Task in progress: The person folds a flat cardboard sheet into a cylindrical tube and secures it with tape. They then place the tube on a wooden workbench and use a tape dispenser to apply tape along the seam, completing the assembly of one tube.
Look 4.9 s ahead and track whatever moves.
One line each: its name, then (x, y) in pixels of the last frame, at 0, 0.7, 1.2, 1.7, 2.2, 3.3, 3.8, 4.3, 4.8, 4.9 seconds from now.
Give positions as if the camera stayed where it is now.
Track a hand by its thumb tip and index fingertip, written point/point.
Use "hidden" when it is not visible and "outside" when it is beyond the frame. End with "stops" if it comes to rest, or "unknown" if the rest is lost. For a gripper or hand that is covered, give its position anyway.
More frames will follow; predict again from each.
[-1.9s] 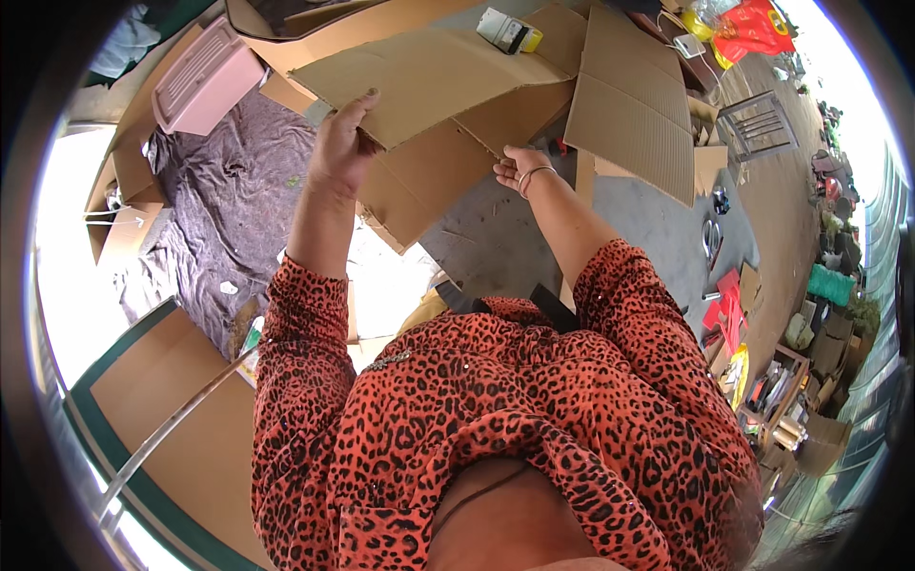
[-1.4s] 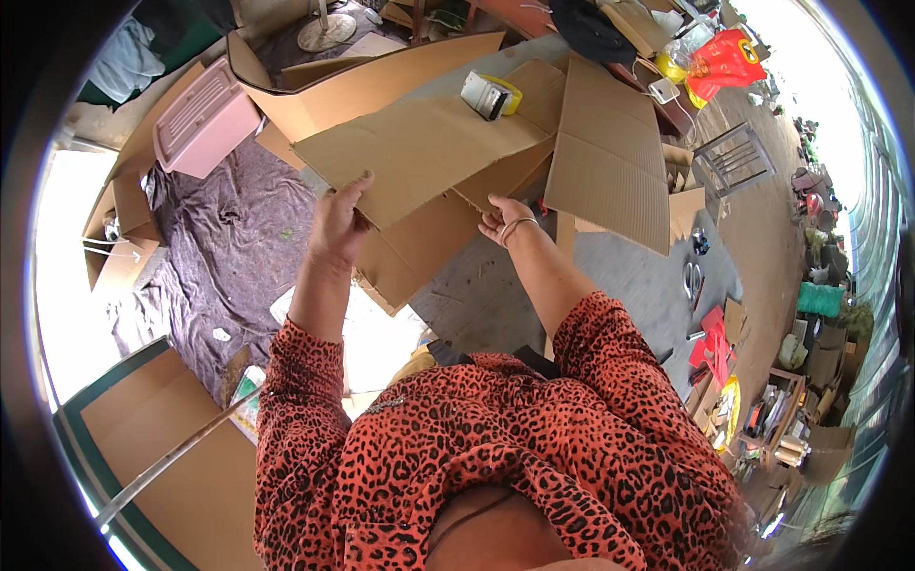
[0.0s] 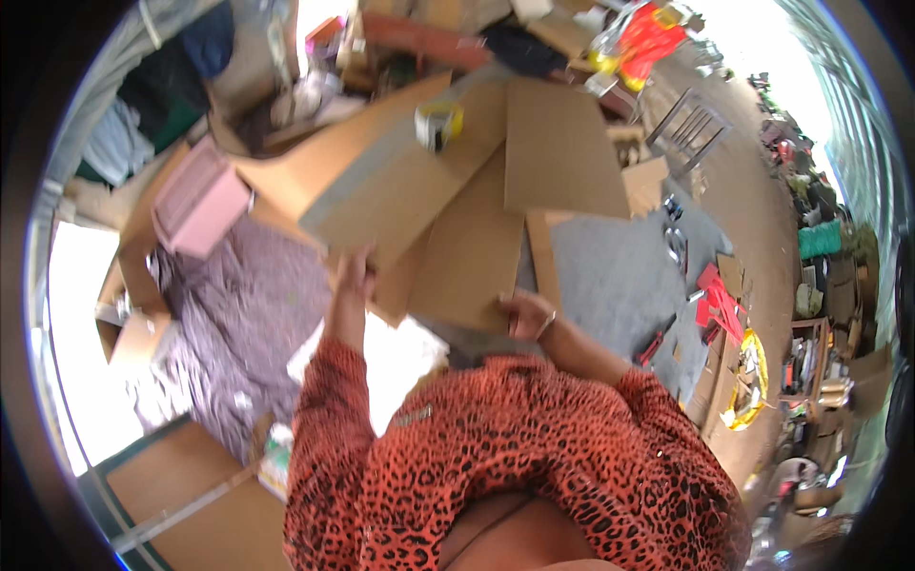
long rectangular cardboard sheet: (469, 250) (487, 278) (524, 359) (561, 447) (598, 407) (712, 447) (722, 512) (707, 526) (705, 533) (707, 543)
large cardboard sheet with grey strip: (400, 183) (460, 205) (479, 262) (581, 347) hidden hidden hidden hidden hidden hidden
left hand: (373, 239)/(367, 230) (359, 237)/(362, 231) (357, 233)/(365, 233) (473, 346)/(468, 343) (534, 385)/(546, 367) (679, 452)/(682, 454) (669, 526)/(663, 523) (692, 548)/(706, 553) (701, 550)/(709, 544) (708, 547)/(716, 541)
right hand: (498, 294)/(489, 290) (535, 344)/(512, 335) (585, 421)/(544, 405) (604, 476)/(568, 472) (629, 460)/(594, 445) (629, 525)/(632, 521) (679, 560)/(672, 565) outside outside (688, 566)/(693, 568)

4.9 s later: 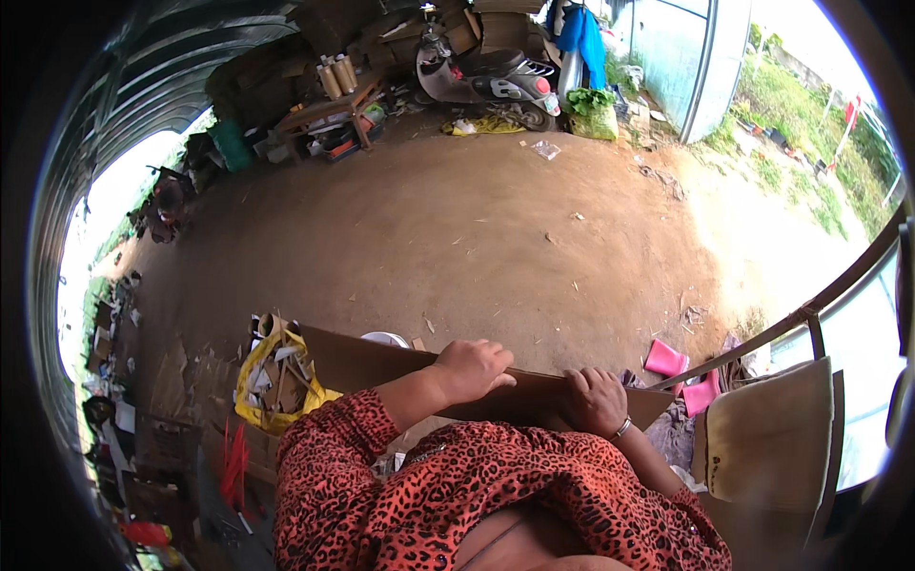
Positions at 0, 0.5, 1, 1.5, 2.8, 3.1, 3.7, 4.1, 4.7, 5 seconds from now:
long rectangular cardboard sheet: (500, 397) (490, 312) (447, 236) (425, 170) (347, 139) (344, 135) (304, 143) (295, 143) (288, 134) (294, 126)
left hand: (512, 383)/(497, 366) (470, 313)/(455, 316) (422, 241)/(411, 227) (405, 184)/(399, 188) (322, 158)/(317, 158) (315, 161)/(311, 163) (282, 160)/(278, 160) (272, 161)/(270, 161) (266, 152)/(266, 153) (283, 130)/(285, 131)
right hand: (563, 398)/(570, 378) (520, 316)/(527, 310) (480, 241)/(486, 245) (475, 152)/(475, 162) (359, 122)/(361, 124) (346, 125)/(345, 125) (321, 128)/(322, 130) (307, 131)/(308, 132) (296, 125)/(296, 124) (305, 121)/(307, 120)

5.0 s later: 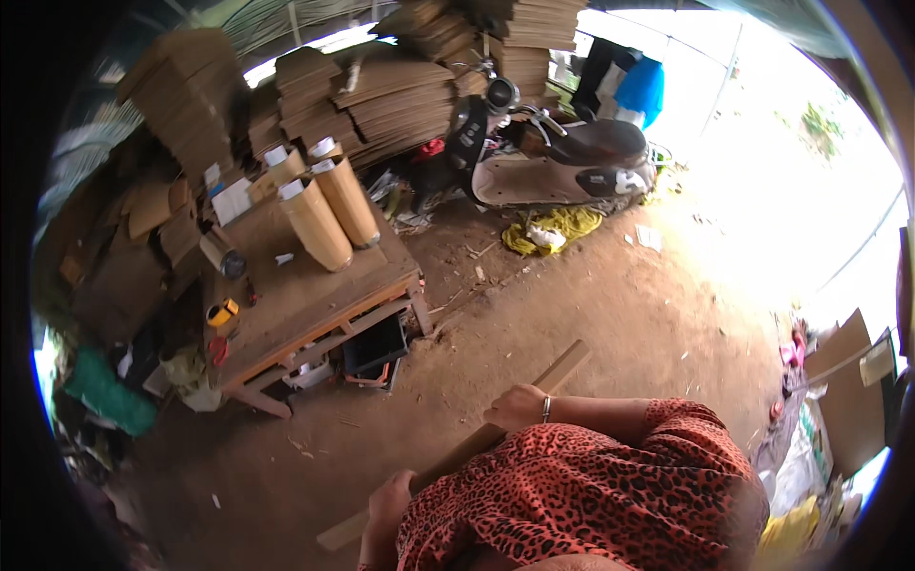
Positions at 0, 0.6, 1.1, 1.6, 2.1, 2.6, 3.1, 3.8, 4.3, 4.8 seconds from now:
long rectangular cardboard sheet: (460, 454) (564, 347) (595, 269) (599, 201) (603, 165) (593, 151) (592, 165) (609, 183) (628, 177) (633, 206)
left hand: (416, 483)/(413, 475) (537, 350)/(533, 347) (578, 271)/(575, 267) (591, 205)/(588, 198) (600, 170)/(591, 172) (596, 162)/(585, 159) (600, 166)/(586, 169) (613, 193)/(607, 197) (632, 184)/(625, 190) (653, 230)/(648, 240)
right hand: (501, 425)/(496, 417) (595, 341)/(599, 336) (623, 270)/(626, 268) (622, 210)/(626, 209) (620, 167)/(613, 163) (608, 151)/(606, 148) (602, 167)/(587, 159) (615, 173)/(605, 173) (632, 166)/(619, 170) (636, 189)/(623, 184)

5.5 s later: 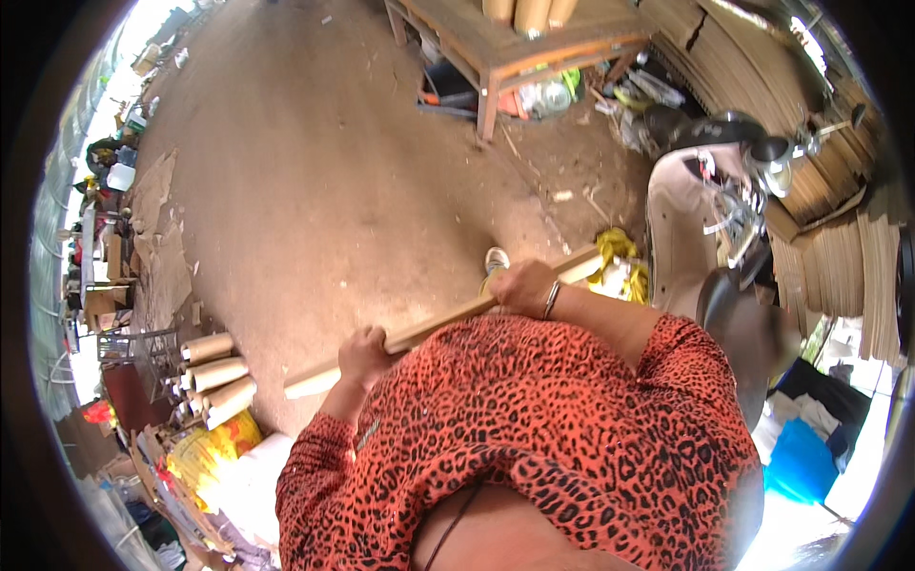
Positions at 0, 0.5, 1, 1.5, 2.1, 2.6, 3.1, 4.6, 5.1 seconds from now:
long rectangular cardboard sheet: (443, 320) (450, 256) (390, 194) (321, 133) (287, 90) (284, 33) (286, 18) outside outside
left hand: (405, 349)/(381, 341) (377, 323)/(378, 329) (325, 264)/(329, 266) (273, 184)/(260, 180) (236, 143)/(236, 148) (236, 78)/(237, 84) (263, 28)/(262, 29) outside outside
right hand: (490, 311)/(506, 294) (488, 227)/(490, 225) (439, 148)/(441, 143) (391, 94)/(392, 95) (330, 56)/(336, 56) (311, 11)/(312, 8) (323, 4)/(328, 5) outside outside

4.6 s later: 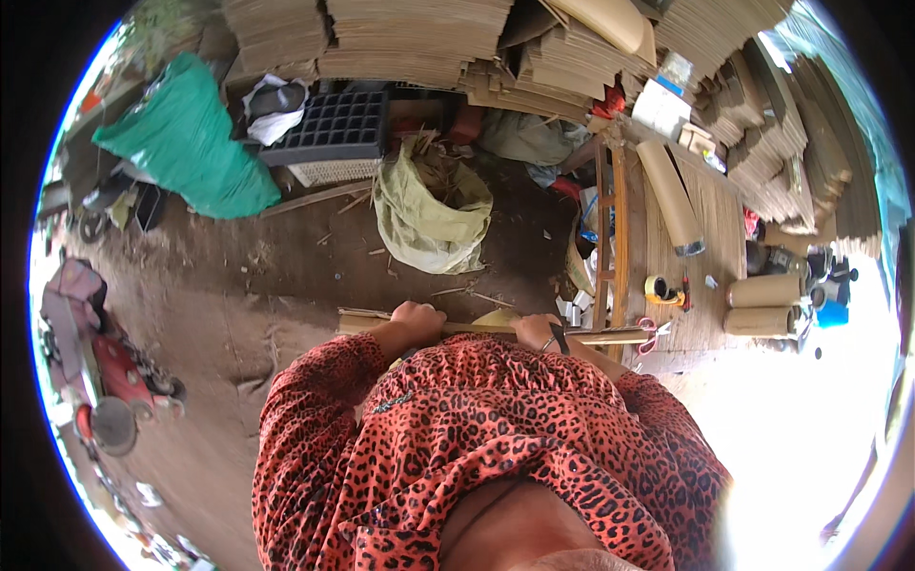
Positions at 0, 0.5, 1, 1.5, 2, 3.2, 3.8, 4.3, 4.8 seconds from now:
long rectangular cardboard sheet: (479, 328) (510, 268) (556, 223) (610, 199) (629, 212) (679, 200) (696, 187) (675, 193) (672, 181)
left hand: (437, 335)/(434, 327) (453, 277)/(446, 264) (509, 199)/(510, 194) (557, 153)/(556, 154) (598, 163)/(608, 155) (665, 217)/(669, 215) (676, 169)/(685, 170) (675, 178)/(684, 186) (664, 165)/(678, 174)
right hand: (516, 329)/(517, 331) (544, 269)/(546, 266) (584, 240)/(583, 238) (658, 252)/(659, 253) (644, 282)/(649, 282) (692, 249)/(693, 245) (720, 232)/(722, 222) (690, 220)/(695, 207) (682, 235)/(694, 226)

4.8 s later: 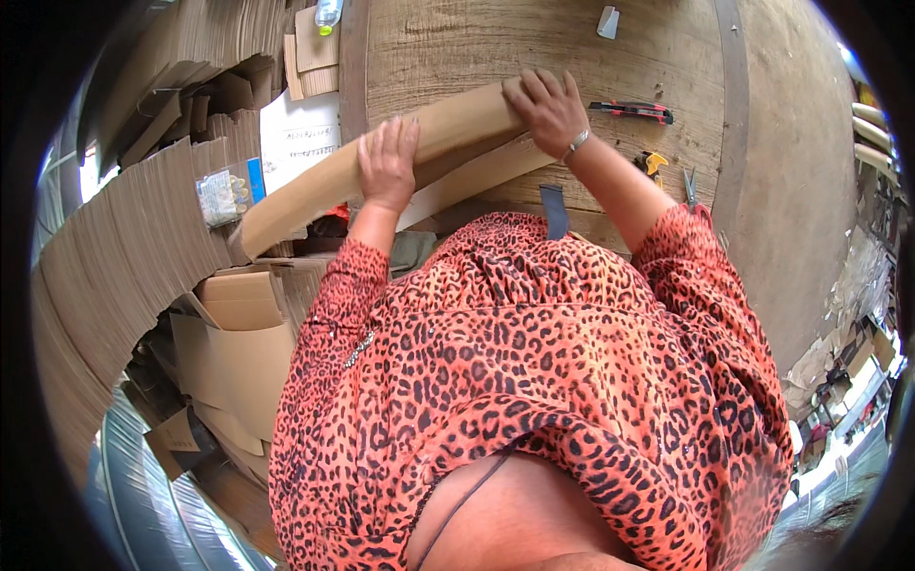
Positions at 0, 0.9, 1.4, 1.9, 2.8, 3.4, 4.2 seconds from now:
long rectangular cardboard sheet: (429, 140) (359, 195) (384, 198) (417, 193) (396, 208) (418, 224) (451, 213)
cardboard-wrapped cylinder with shiny end: (479, 174) hidden hidden (519, 140) (505, 154) (521, 165) (530, 168)
left hand: (405, 151)/(413, 123) (451, 187)/(451, 118) (464, 198)/(462, 128) (451, 214)/(447, 147) (485, 218)/(478, 148) (470, 191)/(471, 161) (480, 163)/(481, 162)
right hand: (529, 106)/(510, 83) (534, 164)/(511, 95) (554, 208)/(548, 140) (530, 176)/(552, 158) (516, 199)/(514, 129) (525, 214)/(528, 142) (524, 223)/(531, 151)

